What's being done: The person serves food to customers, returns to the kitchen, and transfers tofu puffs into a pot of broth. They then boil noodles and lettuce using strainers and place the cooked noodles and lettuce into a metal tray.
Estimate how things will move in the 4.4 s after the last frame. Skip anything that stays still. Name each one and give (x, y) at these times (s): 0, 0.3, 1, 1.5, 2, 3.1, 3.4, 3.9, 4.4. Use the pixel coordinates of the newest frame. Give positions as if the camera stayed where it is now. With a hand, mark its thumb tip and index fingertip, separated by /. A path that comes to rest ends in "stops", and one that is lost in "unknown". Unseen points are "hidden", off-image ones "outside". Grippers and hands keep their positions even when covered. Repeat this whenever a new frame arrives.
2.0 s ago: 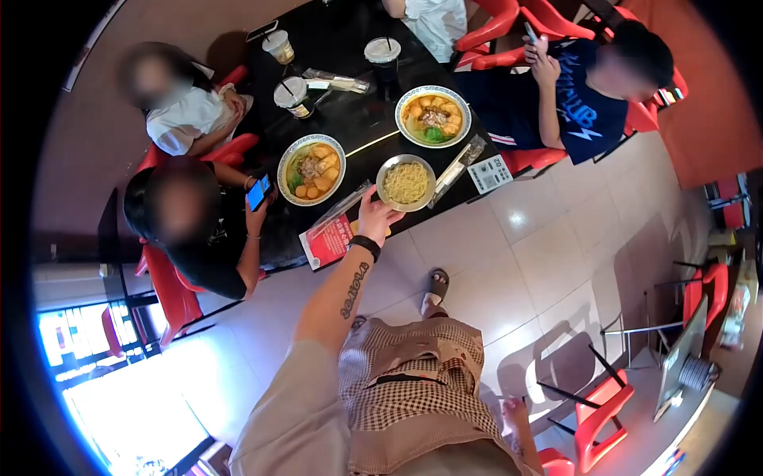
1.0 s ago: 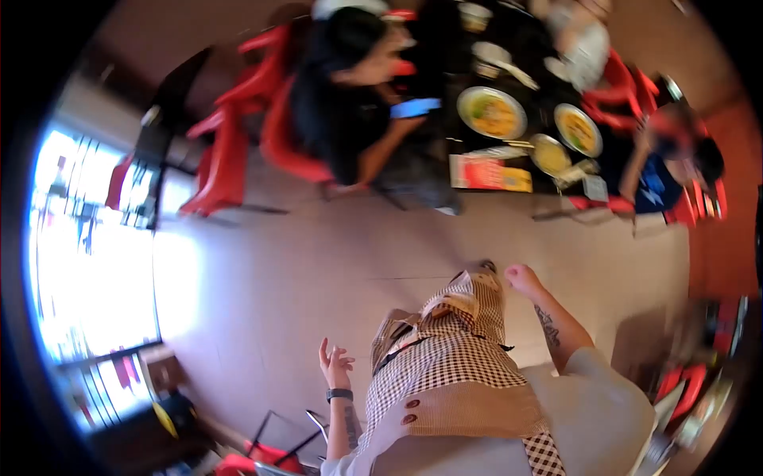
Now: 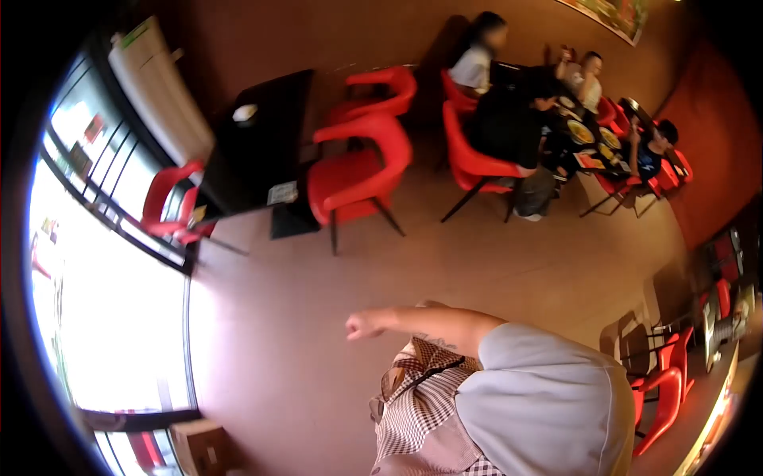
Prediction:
left hand: (361, 450)/(365, 453) outside unknown
right hand: (353, 338)/(355, 333) (296, 424)/(305, 422) outside unknown

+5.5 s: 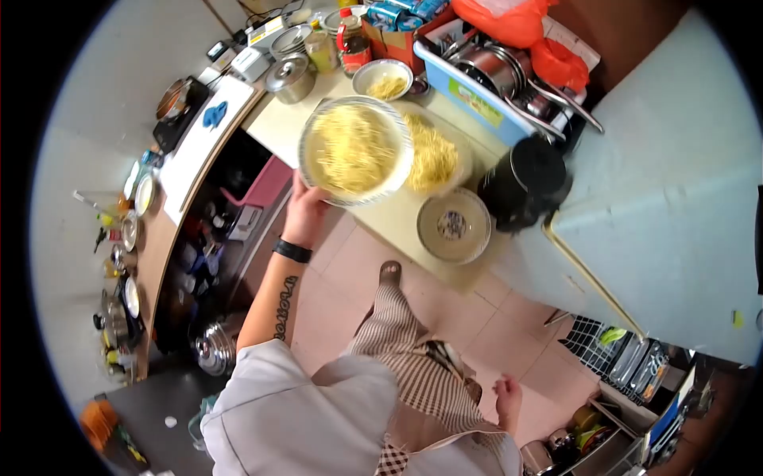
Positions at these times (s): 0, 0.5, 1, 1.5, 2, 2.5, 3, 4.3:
large blue-patterned white bowl: (355, 151) (587, 403) (665, 391) (680, 362) (668, 364) (639, 376) (619, 384) (526, 367)
bunch of raw yellow noodles: (353, 148) (602, 415) (659, 385) (704, 335) (696, 318) (696, 318) (696, 318) hidden
left hand: (329, 189)/(322, 159) (572, 414)/(583, 388) (658, 395)/(665, 373) (677, 374)/(675, 351) (663, 380)/(658, 360) (628, 398)/(625, 382) (608, 408)/(604, 390) (523, 409)/(506, 389)
right hand: (500, 384)/(500, 380) (601, 440)/(628, 418) (652, 396)/(664, 382) (701, 346)/(703, 334) (702, 329)/(705, 320) (679, 359)/(679, 355) (694, 305)/(695, 306) (563, 377)/(553, 374)

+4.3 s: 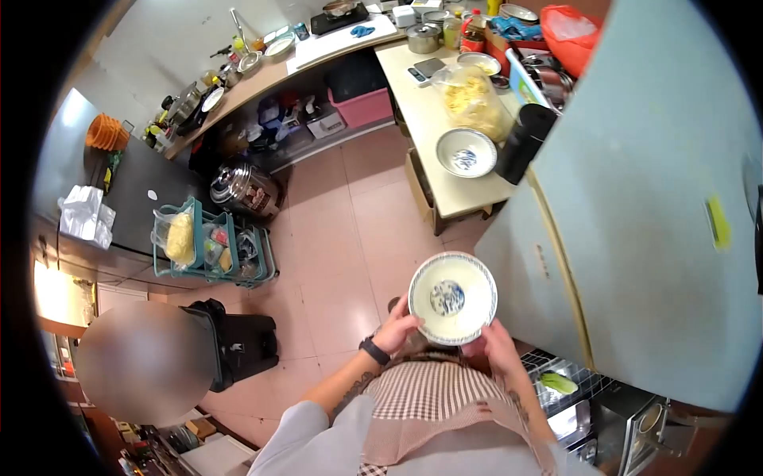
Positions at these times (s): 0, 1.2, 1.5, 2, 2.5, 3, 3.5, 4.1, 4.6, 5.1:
large blue-patterned white bowl: (452, 297) (430, 54) (430, 54) (430, 54) (430, 54) (430, 54) (430, 54) (430, 54) hidden hidden
round steel pot lid: (423, 32) (423, 32) (423, 32) (417, 28) (401, 12) (365, 34) stops
steel pot of tofu puffs: (423, 40) (423, 40) (423, 40) (423, 40) (423, 40) (423, 40) (425, 38) (335, 9) (313, 9) (315, 7)
blue cleaning cloth: (362, 30) (362, 30) (362, 30) (362, 30) (307, 34) (313, 32) stops
long metal tongs: hidden (345, 5) (345, 5) (345, 5) (345, 5) (345, 5) (345, 5) (345, 5) outside outside
left hand: (419, 318)/(419, 288) (292, 105)/(295, 110) (307, 50)/(311, 50) (351, 27)/(356, 22) (319, 35)/(320, 32) (339, 32)/(340, 33) (366, 28)/(371, 29) (312, 3)/(315, 8) (303, 4)/(296, 10) (304, 2)/(296, 9)
right hand: (481, 325)/(474, 319) (406, 76)/(403, 83) (383, 37)/(389, 39) (419, 27)/(425, 24) (404, 14)/(410, 14) (395, 32)/(395, 34) (420, 37)/(420, 36) outside outside outside

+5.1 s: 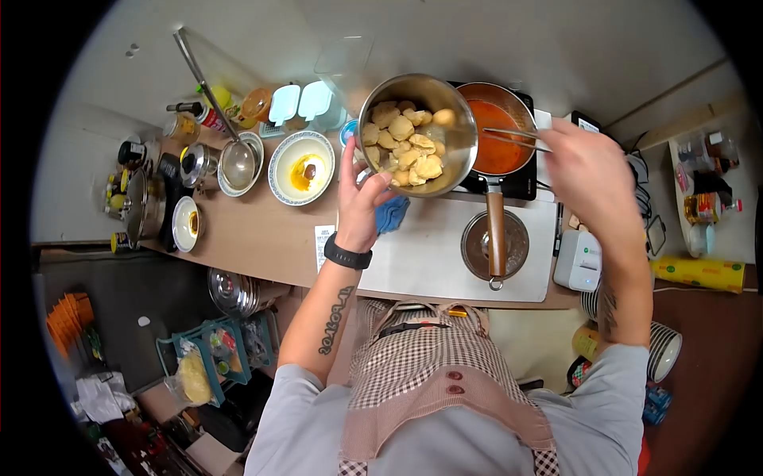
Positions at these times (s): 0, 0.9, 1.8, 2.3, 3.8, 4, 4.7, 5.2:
steel pot of tofu puffs: (417, 136) (409, 142) (408, 144) (412, 145) (405, 146) (411, 148) (420, 151) (405, 147)
long metal tongs: (519, 139) (523, 148) (531, 144) (507, 165) (550, 162) (544, 156) (469, 150) (535, 151)
round tofu puff: (444, 118) (506, 149) (506, 149) hidden hidden hidden hidden hidden
round tofu puff: hidden (455, 131) (489, 153) hidden hidden hidden hidden hidden
round tofu puff: hidden hidden (472, 128) (515, 149) hidden hidden hidden hidden
left hand: (384, 174)/(354, 142) (381, 181)/(347, 146) (379, 184)/(349, 148) (385, 183)/(352, 145) (377, 183)/(345, 149) (379, 184)/(349, 148) (386, 190)/(363, 155) (372, 184)/(345, 152)
right hand: (558, 153)/(555, 149) (570, 161)/(564, 155) (576, 165)/(572, 162) (551, 175)/(549, 175) (585, 177)/(579, 168) (580, 179)/(575, 166) (494, 161)/(489, 158) (580, 183)/(575, 173)

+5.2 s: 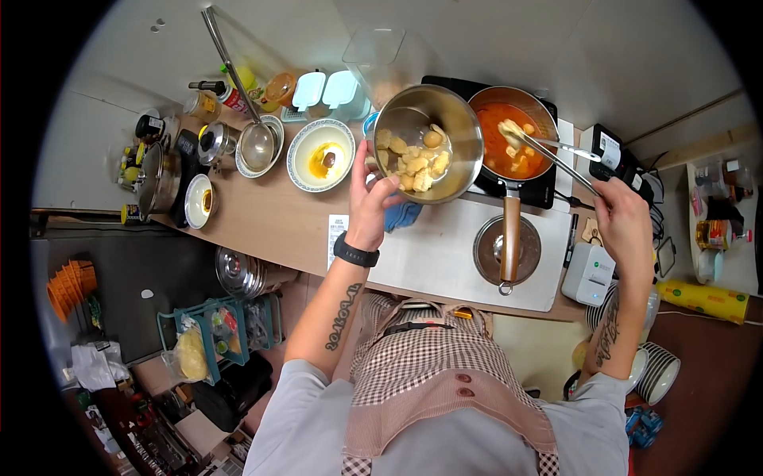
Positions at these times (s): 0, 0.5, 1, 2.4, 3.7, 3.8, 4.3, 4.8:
steel pot of tofu puffs: (428, 144) (445, 150) (433, 151) (437, 160) (527, 370) (533, 366) (533, 356) (533, 356)
long metal tongs: (557, 161) (505, 173) (570, 164) (511, 160) (542, 389) (544, 379) (552, 367) (539, 374)
clump of tofu puffs: (511, 132) (515, 153) hidden hidden hidden hidden hidden hidden
left hand: (392, 178)/(368, 144) (405, 186)/(379, 139) (397, 185)/(371, 141) (396, 192)/(376, 149) (507, 359)/(517, 333) (514, 355)/(522, 331) (449, 253)/(453, 237) (444, 138)/(437, 126)
right hand: (598, 197)/(595, 187) (549, 193)/(542, 176) (609, 193)/(605, 183) (573, 173)/(568, 168) (514, 409)/(520, 411) (520, 398)/(526, 402) (536, 385)/(548, 388) (487, 363)/(498, 359)

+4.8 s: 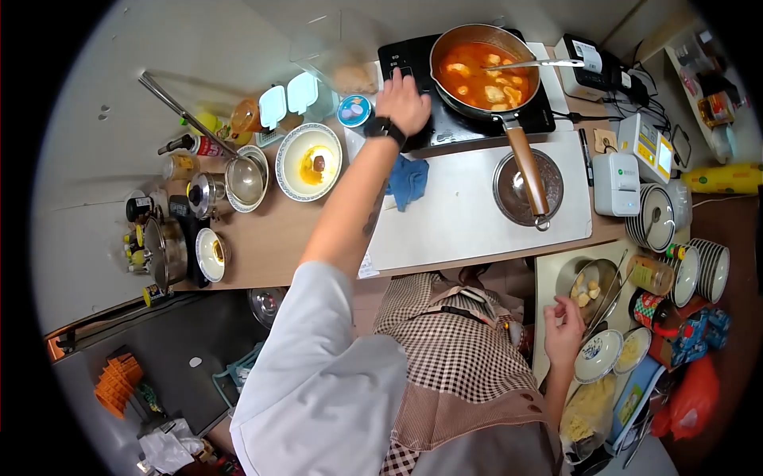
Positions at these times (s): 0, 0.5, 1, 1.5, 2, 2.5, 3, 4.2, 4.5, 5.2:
blue cleaning cloth: (408, 180) (399, 168) (435, 131) (437, 153) (410, 69) (420, 114) (451, 214) (451, 214) (451, 214) hidden
left hand: (421, 97)/(410, 88) (395, 166)/(392, 153) (380, 264)/(377, 260) (387, 264)/(384, 260) (386, 274)/(381, 270) (377, 284)/(374, 279) (410, 236)/(411, 223) (460, 212)/(460, 199) (467, 374)/(472, 366) outside
right hand: (549, 309)/(558, 301) (412, 220)/(409, 198) (433, 142)/(434, 116) (438, 154)/(423, 139) (399, 77)/(404, 59) (418, 124)/(415, 104) (474, 348)/(476, 342) (486, 383)/(480, 377) (451, 414)/(440, 403) (441, 475)/(442, 471)

